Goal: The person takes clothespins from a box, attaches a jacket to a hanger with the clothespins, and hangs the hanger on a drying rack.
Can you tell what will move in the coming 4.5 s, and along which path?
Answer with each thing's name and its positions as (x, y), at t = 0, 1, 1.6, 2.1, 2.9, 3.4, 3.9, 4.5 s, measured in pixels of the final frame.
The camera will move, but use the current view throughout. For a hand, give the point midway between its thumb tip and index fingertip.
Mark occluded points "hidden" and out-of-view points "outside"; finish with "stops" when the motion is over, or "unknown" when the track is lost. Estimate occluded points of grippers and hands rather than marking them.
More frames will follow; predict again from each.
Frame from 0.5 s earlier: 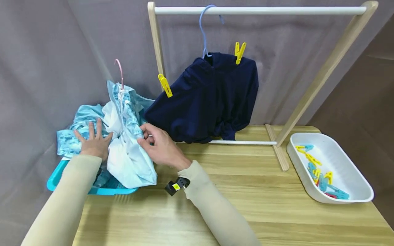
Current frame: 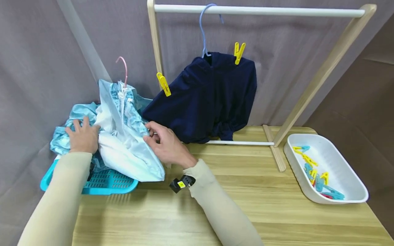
light blue patterned jacket: (114, 137) (100, 140) (110, 167) (147, 175) (248, 140) (236, 140) (235, 139) hidden
pink hanger: (126, 82) (87, 91) (97, 142) (164, 126) (295, 103) (290, 87) (291, 91) hidden
left hand: (104, 129) (51, 126) (67, 157) (108, 171) (226, 134) (227, 161) (222, 148) unknown
right hand: (150, 136) (161, 139) (190, 155) (227, 144) (329, 132) (326, 126) (320, 125) unknown

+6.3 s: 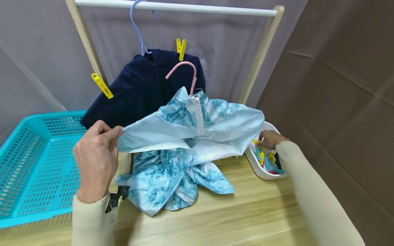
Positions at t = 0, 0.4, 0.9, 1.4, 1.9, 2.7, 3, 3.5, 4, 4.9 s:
yellow clothespin: (256, 143) (257, 142) (269, 131) (272, 109) (252, 101) (238, 103) stops
right hand: (265, 144) (265, 144) (270, 131) (278, 108) (262, 100) (240, 103) (255, 91) (263, 133) (263, 148) unknown

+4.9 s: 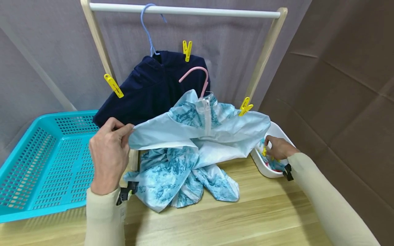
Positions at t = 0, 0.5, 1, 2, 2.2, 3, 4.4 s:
pink hanger: (204, 90) (204, 90) (205, 90) (205, 89) (205, 89) (207, 90) (213, 92)
yellow clothespin: (264, 153) (262, 152) (263, 150) (261, 144) (247, 144) (172, 132) (169, 94)

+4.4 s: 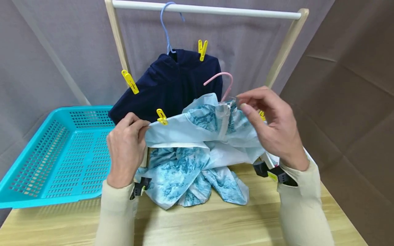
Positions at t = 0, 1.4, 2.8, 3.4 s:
light blue patterned jacket: (203, 143) (212, 141) (216, 138) (234, 143)
pink hanger: (227, 92) (247, 81) (253, 82) (289, 89)
left hand: (156, 124) (208, 159) (181, 143) (190, 149)
right hand: (246, 104) (279, 130) (282, 142) (307, 166)

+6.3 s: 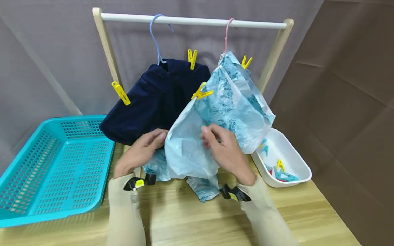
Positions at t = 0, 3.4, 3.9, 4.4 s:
light blue patterned jacket: (215, 120) (216, 107) (220, 108) hidden
left hand: (174, 129) (157, 117) (162, 121) unknown

